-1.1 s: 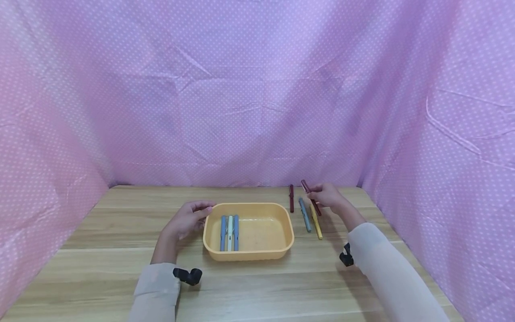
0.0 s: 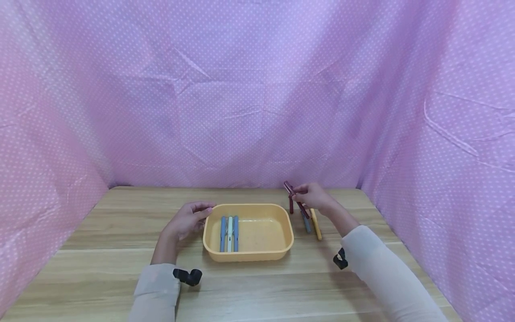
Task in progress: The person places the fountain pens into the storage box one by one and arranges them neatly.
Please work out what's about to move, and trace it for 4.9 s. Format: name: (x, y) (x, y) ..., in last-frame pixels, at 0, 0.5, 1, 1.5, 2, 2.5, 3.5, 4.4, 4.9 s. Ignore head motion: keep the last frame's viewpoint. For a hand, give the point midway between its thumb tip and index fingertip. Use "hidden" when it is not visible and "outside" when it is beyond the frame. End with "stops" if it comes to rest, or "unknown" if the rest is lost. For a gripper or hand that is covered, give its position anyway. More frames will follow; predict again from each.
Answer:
dark red fountain pen: (297, 199) (290, 203) (281, 208) (272, 212) (267, 216) (261, 219) (254, 228) (246, 234) (244, 235)
right hand: (291, 196) (284, 199) (273, 205) (264, 209) (259, 213) (253, 216) (246, 224) (240, 236) (238, 238)

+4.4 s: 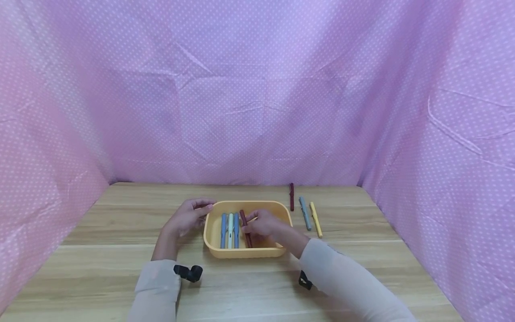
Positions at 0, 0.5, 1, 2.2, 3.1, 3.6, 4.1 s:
right hand: (240, 230) (238, 232) (239, 231) (238, 229) (243, 227) (250, 217) (261, 212)

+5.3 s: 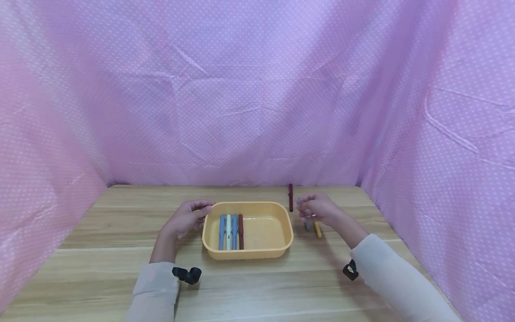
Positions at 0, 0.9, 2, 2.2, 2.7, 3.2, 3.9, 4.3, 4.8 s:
yellow fountain pen: (315, 222) (315, 222) (314, 219) (314, 219) (315, 219) (316, 216) (316, 208) (311, 205) (306, 203)
right hand: (296, 207) (313, 211) (310, 218) (311, 219) (310, 218) (311, 215) (311, 205) (306, 202) (301, 199)

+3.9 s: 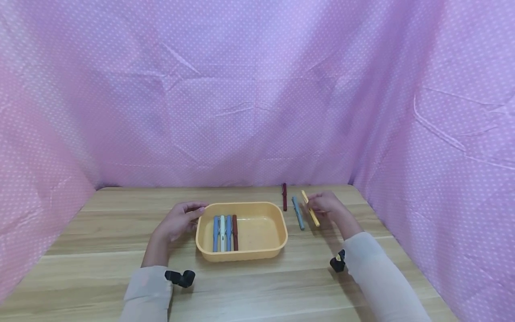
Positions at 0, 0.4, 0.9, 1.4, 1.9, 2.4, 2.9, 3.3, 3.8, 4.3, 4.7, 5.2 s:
yellow fountain pen: (311, 207) (306, 205) (301, 203) (295, 201) (286, 201) (275, 203) (267, 207) (261, 211) (254, 217) (250, 224) (249, 228) (249, 231)
right hand: (305, 205) (301, 202) (295, 199) (287, 197) (279, 197) (268, 198) (259, 204) (253, 208) (245, 215) (242, 221) (241, 225) (242, 231)

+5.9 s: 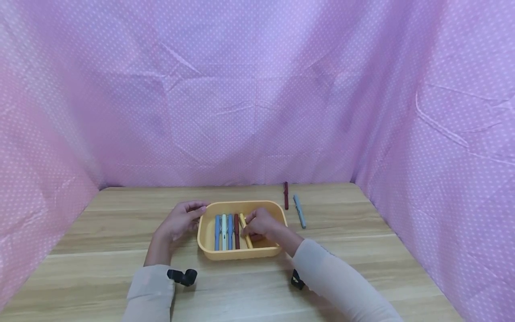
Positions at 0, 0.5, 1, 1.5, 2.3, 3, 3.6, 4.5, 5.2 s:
right hand: (241, 233) (240, 232) (239, 232) (239, 232) (244, 220) (259, 203) (274, 198) (291, 198) (298, 205)

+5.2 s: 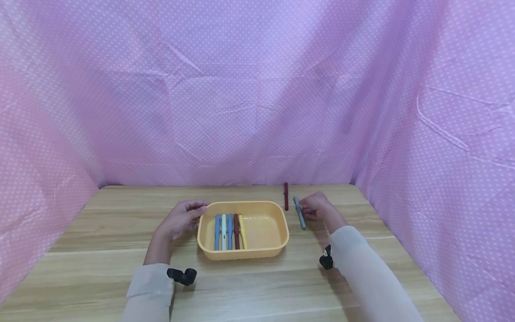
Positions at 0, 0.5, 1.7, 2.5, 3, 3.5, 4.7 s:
gray-blue fountain pen: (300, 213) (300, 213) (300, 209) (291, 199) (280, 197) (272, 202) (256, 219)
right hand: (298, 205) (296, 210) (296, 207) (285, 195) (274, 192) (266, 197) (248, 213)

